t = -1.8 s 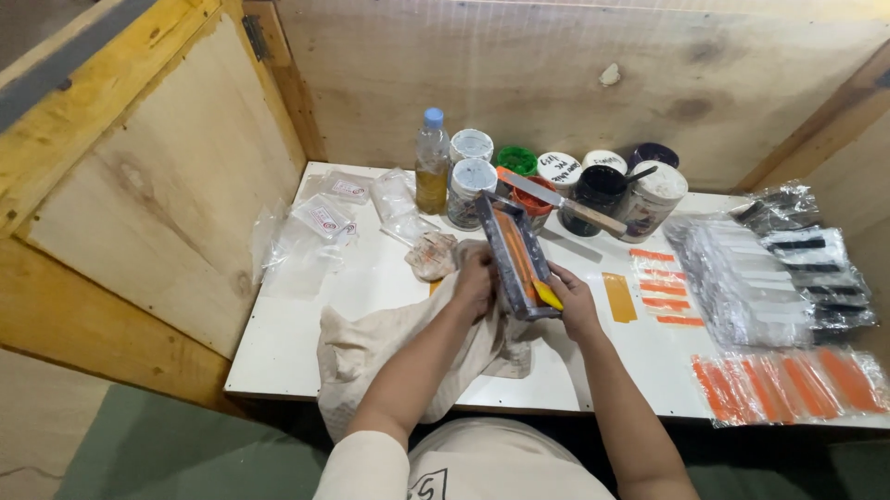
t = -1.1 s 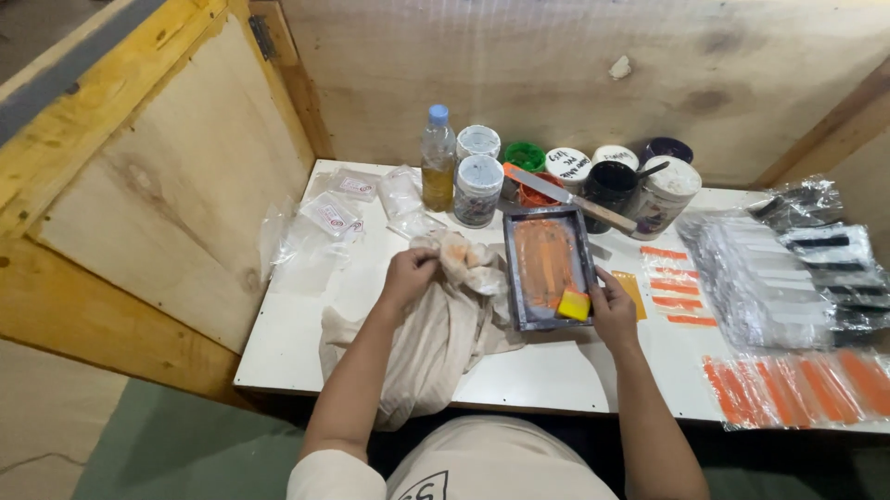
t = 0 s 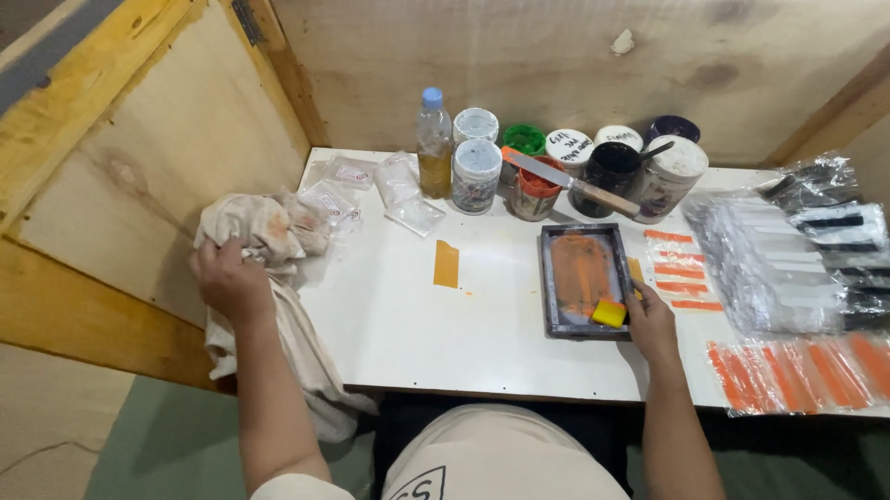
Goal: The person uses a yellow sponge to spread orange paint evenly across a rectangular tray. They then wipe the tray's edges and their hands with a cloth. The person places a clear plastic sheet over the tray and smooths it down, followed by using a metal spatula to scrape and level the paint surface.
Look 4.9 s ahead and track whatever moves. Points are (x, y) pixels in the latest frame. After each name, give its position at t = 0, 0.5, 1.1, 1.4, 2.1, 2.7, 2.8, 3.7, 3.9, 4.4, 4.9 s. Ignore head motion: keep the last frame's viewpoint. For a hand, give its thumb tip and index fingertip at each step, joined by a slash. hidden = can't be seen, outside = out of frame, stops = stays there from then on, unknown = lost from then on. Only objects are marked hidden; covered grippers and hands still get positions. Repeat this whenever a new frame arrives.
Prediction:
stained beige cloth: (271, 285) (271, 314) (349, 323) (360, 323) (379, 314) (377, 331) (377, 332) (370, 305) (368, 308) (383, 312) (418, 319)
left hand: (237, 255)/(246, 246) (353, 246)/(354, 233) (500, 350)/(478, 301) (506, 368)/(501, 316) (521, 286)/(538, 277) (506, 354)/(510, 323) (509, 358)/(509, 324) (491, 251)/(484, 233) (482, 246)/(479, 232) (481, 260)/(488, 249) (501, 245)/(495, 217)
right hand: (630, 294)/(632, 281) (628, 292)/(632, 283) (598, 288)/(605, 272) (580, 297)/(585, 282) (553, 282)/(548, 272) (514, 347)/(514, 326) (514, 350)/(516, 330) (492, 256)/(494, 246) (493, 240)/(490, 237) (529, 219)/(503, 210) (500, 221)/(481, 216)

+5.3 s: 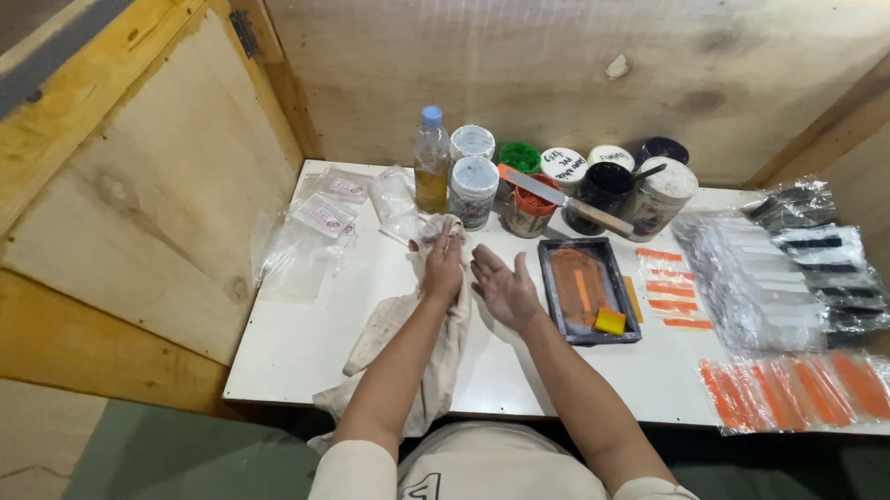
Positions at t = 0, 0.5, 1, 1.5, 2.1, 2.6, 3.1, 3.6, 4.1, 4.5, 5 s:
stained beige cloth: (403, 333) (399, 332) (405, 329) (410, 328) (405, 327) (402, 330) (402, 333) (400, 330) (395, 333) (386, 345) (351, 361)
left hand: (454, 237)/(449, 218) (480, 253)/(486, 237) (483, 259)/(489, 239) (514, 285)/(516, 265) (495, 264)/(492, 245) (491, 266)/(492, 252) (481, 265)/(486, 257) (477, 263)/(483, 257) (460, 252)/(464, 244) (449, 264)/(442, 247) (367, 312)/(384, 306)
right hand: (526, 252)/(478, 244) (557, 258)/(496, 239) (544, 255)/(505, 236) (560, 256)/(515, 233) (567, 257)/(510, 231) (538, 273)/(520, 231) (492, 256)/(488, 262) (488, 257)/(492, 265) (467, 277)/(462, 263) (444, 304)/(455, 261) (408, 324)/(394, 303)

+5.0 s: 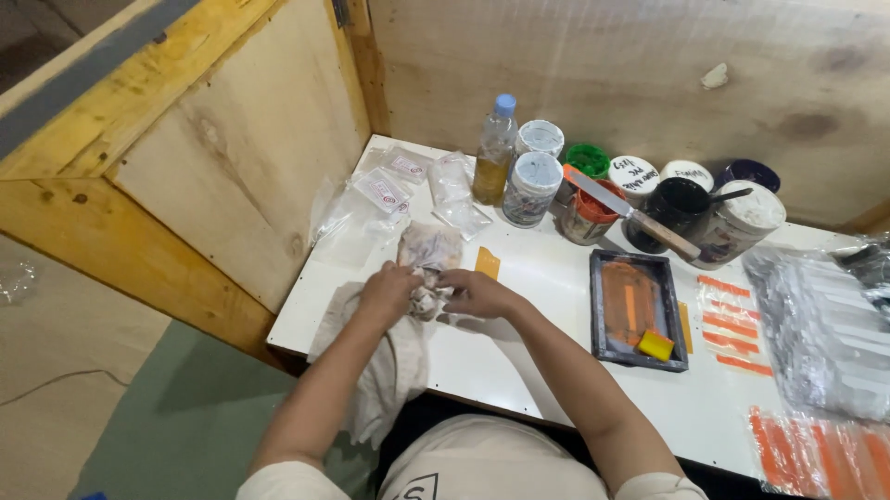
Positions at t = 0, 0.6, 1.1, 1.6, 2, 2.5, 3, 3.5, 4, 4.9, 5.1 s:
stained beige cloth: (382, 333) (289, 299) stops
clear plastic sheet: hidden hidden hidden (385, 198) (400, 225) (490, 274) (521, 276) (529, 280) (530, 281) (548, 278) (548, 278)
pack of clear plastic bags with red label: (371, 201) (371, 201) (371, 201) (378, 187) (379, 188) (391, 193) stops
left hand: (405, 289)/(422, 287) (338, 250)/(333, 253) (396, 231)/(382, 224) (368, 186)/(375, 190) (409, 199)/(398, 192) (446, 232)/(442, 231) (413, 237)/(395, 219) (531, 315)/(514, 290) (520, 303)/(514, 289) (500, 286)/(499, 280) (476, 274)/(477, 270)
right hand: (443, 308)/(432, 285) (489, 269)/(491, 256) (506, 269)/(507, 255) (510, 271)/(511, 258) (504, 271)/(506, 258) (530, 286)/(538, 269) (549, 283)/(570, 256) (549, 286)/(547, 271) (546, 291)/(544, 278) (673, 343)/(679, 345) (670, 344)/(676, 349)

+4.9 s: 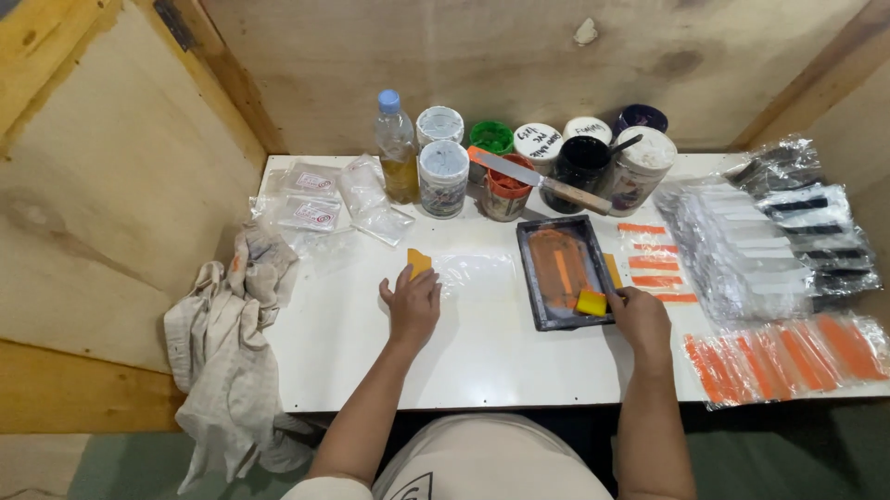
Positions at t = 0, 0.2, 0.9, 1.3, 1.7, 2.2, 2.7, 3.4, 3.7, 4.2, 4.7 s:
dark rectangular screen tray with orange paint: (566, 272) (567, 272) (472, 280) (466, 280) (464, 283) (462, 285) (459, 283) (453, 276) (449, 274) (437, 272) (431, 270)
clear plastic sheet: (476, 276) (476, 276) (476, 276) (476, 276) (476, 276) (476, 276) (476, 276) (476, 276) (476, 276) (476, 276) (493, 266)
left hand: (439, 286)/(438, 279) (413, 279)/(415, 275) (429, 280)/(430, 273) (435, 287)/(431, 270) (439, 296)/(437, 272) (431, 298)/(434, 272) (428, 297)/(429, 270) (422, 290)/(420, 266) (421, 290)/(417, 263) (402, 295)/(396, 265) (396, 292)/(389, 263)
right hand: (613, 295)/(618, 294) (610, 297)/(616, 299) (517, 302)/(518, 305) (505, 310)/(512, 313) (500, 314)/(509, 318) (498, 321)/(509, 323) (498, 315)/(507, 317) (492, 308)/(496, 305) (492, 315)/(495, 302) (503, 294)/(508, 281) (524, 257)/(526, 259)

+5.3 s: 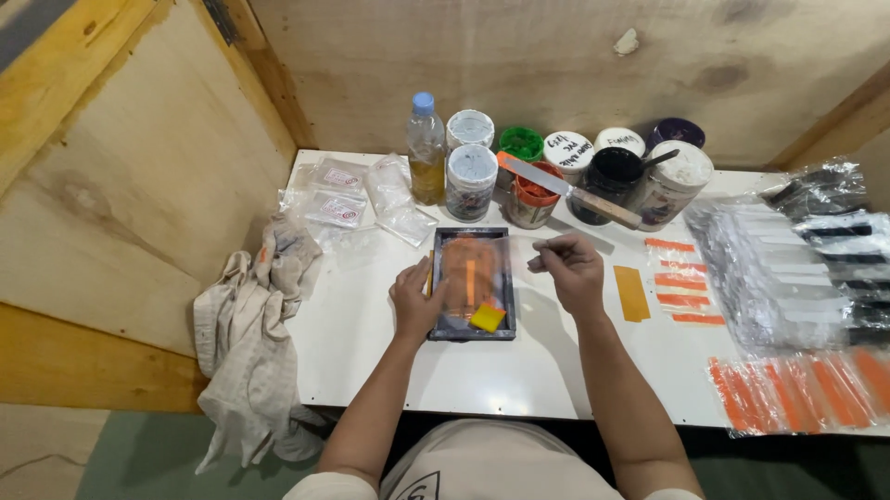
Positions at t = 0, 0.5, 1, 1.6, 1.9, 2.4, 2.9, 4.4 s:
dark rectangular screen tray with orange paint: (471, 283) (474, 284) (474, 284) (474, 284) (474, 284) (474, 284) (474, 284) (378, 275)
clear plastic sheet: (489, 267) (473, 283) (485, 276) (475, 284) (475, 282) (474, 282) (473, 275) (494, 272)
left hand: (445, 280)/(429, 258) (435, 273)/(437, 274) (449, 270)/(450, 274) (447, 282)/(436, 269) (445, 282)/(436, 268) (443, 281)/(434, 266) (459, 277)/(454, 259) (345, 286)/(333, 273)
right hand: (542, 251)/(546, 245) (510, 266)/(518, 256) (529, 260)/(537, 257) (514, 277)/(519, 265) (515, 276)/(519, 263) (512, 276)/(518, 263) (541, 265)/(546, 256) (493, 302)/(491, 284)

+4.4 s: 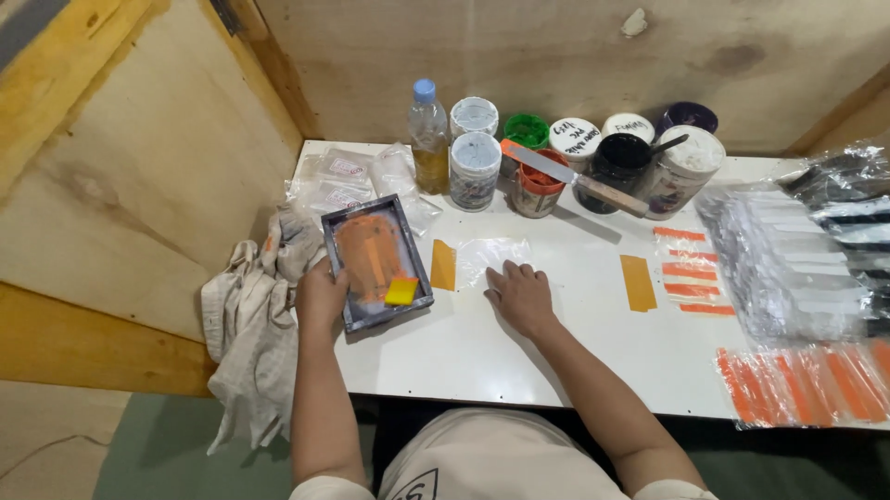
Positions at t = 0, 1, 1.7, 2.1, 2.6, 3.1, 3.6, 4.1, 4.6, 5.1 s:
dark rectangular screen tray with orange paint: (375, 264) (461, 271) (472, 273) (469, 270) (470, 269) (467, 265) (466, 267) (458, 267) stops
clear plastic sheet: (492, 261) (513, 258) stops
left hand: (342, 274)/(331, 261) (431, 269)/(422, 252) (440, 270)/(434, 255) (438, 267)/(431, 254) (437, 267)/(431, 255) (435, 264)/(429, 252) (436, 265)/(429, 251) (424, 266)/(417, 246) stops
right hand: (491, 291)/(489, 273) (505, 272)/(506, 264) (507, 279)/(514, 268) (503, 273)/(510, 262) (503, 271)/(510, 260) (502, 270)/(507, 251) (502, 274)/(506, 255) (500, 275)/(504, 254) (495, 274)/(498, 262) (493, 273)/(496, 264)

